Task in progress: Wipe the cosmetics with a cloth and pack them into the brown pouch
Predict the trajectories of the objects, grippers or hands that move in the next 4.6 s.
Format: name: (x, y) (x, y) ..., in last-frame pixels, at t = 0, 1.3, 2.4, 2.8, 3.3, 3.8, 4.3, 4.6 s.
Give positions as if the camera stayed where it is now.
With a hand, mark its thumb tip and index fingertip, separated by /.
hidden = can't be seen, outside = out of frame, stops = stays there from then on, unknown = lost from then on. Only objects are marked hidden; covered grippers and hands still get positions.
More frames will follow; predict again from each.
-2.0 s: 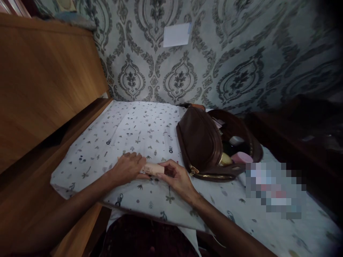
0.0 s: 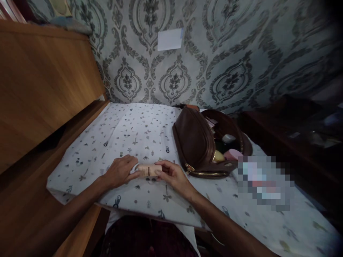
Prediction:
peach cosmetic tube: (143, 171) (136, 160) (134, 159) (138, 143) (148, 147) (147, 150) (144, 159) (142, 171)
white wiping cloth: (134, 169) (115, 143) (123, 141) (137, 164) (136, 167) (123, 156) (117, 146) (123, 152)
left hand: (140, 170)/(136, 168) (112, 130)/(119, 138) (122, 129)/(134, 130) (144, 152)/(145, 148) (142, 151)/(139, 160) (125, 145)/(129, 145) (124, 146)/(126, 144) (122, 146)/(126, 155)
right hand: (155, 172)/(154, 166) (149, 175)/(149, 172) (145, 169)/(138, 170) (147, 158)/(139, 168) (141, 150)/(142, 154) (148, 149)/(147, 146) (148, 151)/(138, 151) (141, 169)/(133, 163)

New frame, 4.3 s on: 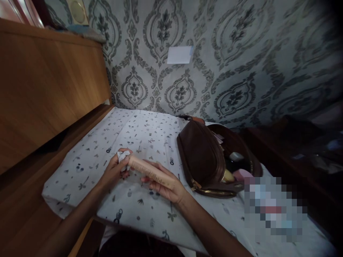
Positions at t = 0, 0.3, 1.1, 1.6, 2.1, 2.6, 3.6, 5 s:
peach cosmetic tube: (151, 172) (148, 185) (141, 190) (144, 190) (143, 180) (144, 184) (148, 190) (191, 175)
white wiping cloth: (123, 156) (128, 162) (122, 167) (127, 166) (124, 170) (123, 165) (124, 162) hidden
left hand: (131, 156)/(131, 153) (129, 156)/(131, 165) (129, 168)/(135, 162) (133, 166)/(127, 173) (129, 157)/(133, 161) (132, 168)/(129, 171) (131, 164)/(134, 161) unknown
right hand: (157, 165)/(144, 162) (148, 184)/(138, 175) (140, 198)/(136, 187) (137, 196)/(139, 189) (143, 189)/(140, 172) (141, 193)/(138, 175) (140, 196)/(137, 187) (209, 213)/(193, 187)

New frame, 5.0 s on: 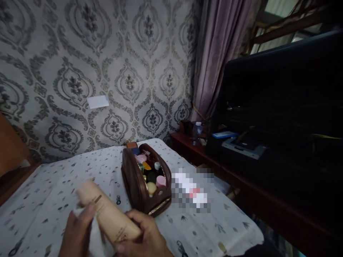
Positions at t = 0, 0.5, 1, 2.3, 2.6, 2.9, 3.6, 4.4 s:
peach cosmetic tube: (107, 213) (174, 164) (183, 159) (147, 193) (111, 234) (104, 234) (85, 234) (134, 162)
white wiping cloth: hidden (128, 175) (136, 168) (140, 188) (116, 192) (104, 201) (76, 208) (158, 218)
right hand: (115, 251)/(119, 224) (180, 173)/(172, 172) (190, 164)/(180, 164) (137, 215)/(141, 194) (113, 216)/(120, 203) (100, 222)/(114, 202) outside/(93, 216) (142, 211)/(140, 182)

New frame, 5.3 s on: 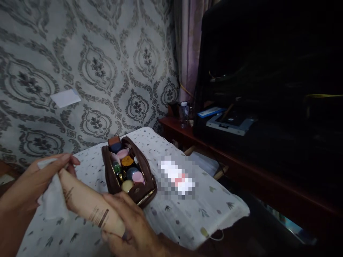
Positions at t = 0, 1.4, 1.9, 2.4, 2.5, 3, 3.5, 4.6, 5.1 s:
peach cosmetic tube: (90, 203) (75, 181) (80, 178) (86, 175) (87, 175) (102, 163) (131, 148) (123, 152) (119, 155)
white wiping cloth: (53, 196) (103, 190) (40, 176) hidden hidden hidden hidden hidden hidden
left hand: (76, 156)/(75, 161) (96, 219)/(109, 210) (29, 167)/(44, 169) (78, 182)/(92, 180) (90, 190)/(94, 180) (99, 168)/(109, 170) (116, 157)/(120, 156) (116, 163)/(118, 163) (116, 162)/(118, 163)
right hand: (103, 242)/(103, 195) (92, 206)/(78, 217) unknown

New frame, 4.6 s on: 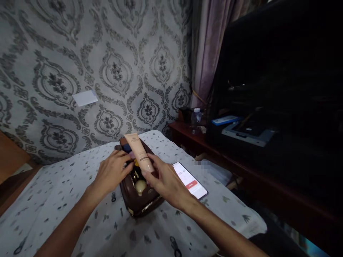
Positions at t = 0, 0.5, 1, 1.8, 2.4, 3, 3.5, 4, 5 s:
peach cosmetic tube: (139, 152) (133, 155) (133, 157) (132, 159) (132, 157) (133, 161) (130, 162) stops
left hand: (131, 162)/(132, 162) (131, 161)/(132, 163) (130, 161)/(131, 164) (130, 161)/(133, 162) (131, 162)/(132, 163) (132, 161)/(132, 162) (132, 162)/(132, 163) (132, 161)/(132, 162) (119, 156)/(123, 150)
right hand: (144, 171)/(143, 156) (140, 169)/(141, 165) (137, 173)/(140, 171) (139, 174)/(139, 167) (137, 172)/(139, 169) (142, 147)/(142, 148) (135, 148)/(135, 142) unknown

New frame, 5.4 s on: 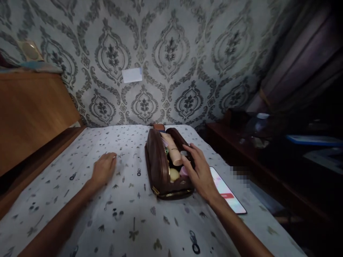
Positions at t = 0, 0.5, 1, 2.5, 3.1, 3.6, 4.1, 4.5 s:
peach cosmetic tube: (172, 149) (172, 149) (172, 149) (174, 143) stops
left hand: (117, 158)/(119, 157) (143, 163)/(146, 152) (190, 175)/(192, 170) (176, 154)/(179, 147) (178, 154)/(179, 146) (175, 160)/(177, 153) (165, 129)/(166, 127) (159, 124)/(159, 128)
right hand: (183, 157)/(181, 146) (198, 156)/(190, 147) (200, 161)/(193, 151) (181, 166)/(179, 148) (182, 170)/(179, 153) (182, 170)/(180, 156) (177, 160)/(175, 142) (173, 157)/(168, 143)

